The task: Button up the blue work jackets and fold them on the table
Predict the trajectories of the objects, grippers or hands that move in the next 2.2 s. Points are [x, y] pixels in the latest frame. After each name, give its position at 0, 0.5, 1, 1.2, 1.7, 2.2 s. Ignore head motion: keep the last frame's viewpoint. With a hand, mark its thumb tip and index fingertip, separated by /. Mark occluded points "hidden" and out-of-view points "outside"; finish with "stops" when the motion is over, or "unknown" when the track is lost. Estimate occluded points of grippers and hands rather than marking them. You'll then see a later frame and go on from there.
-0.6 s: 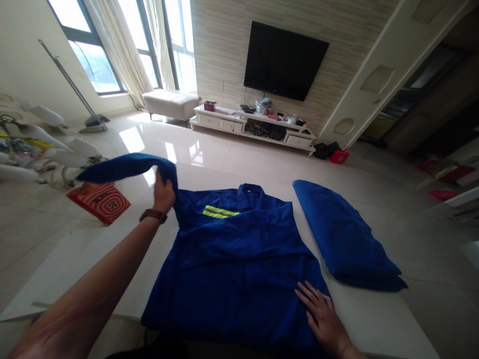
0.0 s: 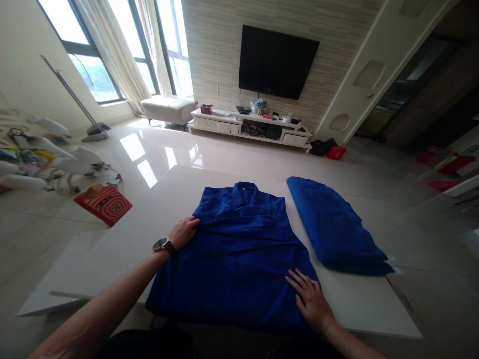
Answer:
left hand: [193, 230]/[201, 226] [215, 224]/[214, 211] [242, 221]/[242, 212] [249, 221]/[252, 216] [251, 229]/[256, 224] [223, 207]/[225, 198]

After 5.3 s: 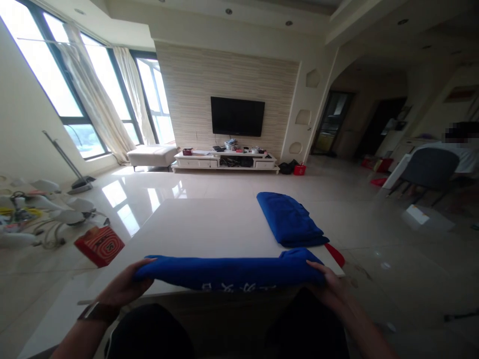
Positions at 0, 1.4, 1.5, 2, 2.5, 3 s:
blue work jacket with reflective stripes: [232, 272] [290, 211] [289, 212] [289, 215] [277, 223] [241, 249]
stack of folded blue jackets: [290, 219] [293, 226] [292, 226] [293, 229] [279, 238] [242, 263]
left hand: [160, 264]/[160, 262] [196, 286]/[194, 271] [196, 289]/[193, 272] [190, 302]/[191, 276] [186, 304]/[193, 274] [198, 273]/[203, 265]
right hand: [299, 263]/[296, 262] [287, 236]/[291, 229] [284, 237]/[289, 229] [284, 242]/[282, 232] [253, 252]/[249, 247] [266, 276]/[265, 254]

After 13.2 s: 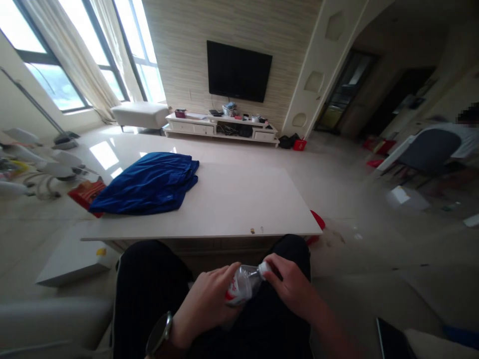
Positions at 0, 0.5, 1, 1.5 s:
clear plastic water bottle with red label: [241, 285] [301, 242] [336, 253] [324, 274]
white bottle cap: [264, 269] [333, 239] [347, 250] hidden
left hand: [236, 301]/[244, 271] [259, 268]/[258, 234] [226, 283]/[228, 276] [235, 287]/[241, 288]
right hand: [263, 269]/[263, 273] [316, 236]/[321, 240] [340, 247]/[345, 252] [327, 272]/[333, 273]

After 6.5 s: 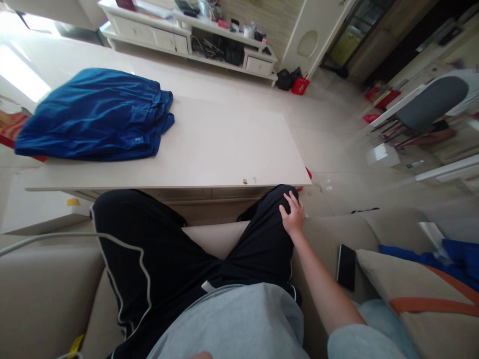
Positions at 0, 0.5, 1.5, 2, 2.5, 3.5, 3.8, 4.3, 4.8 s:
blue work jacket with reflective stripes: [96, 113] [96, 113] [75, 96] outside [211, 178] [260, 240] [251, 230] [195, 229] hidden
right hand: [282, 205]/[284, 194] [282, 205]/[284, 195] [256, 182]/[256, 171] unknown

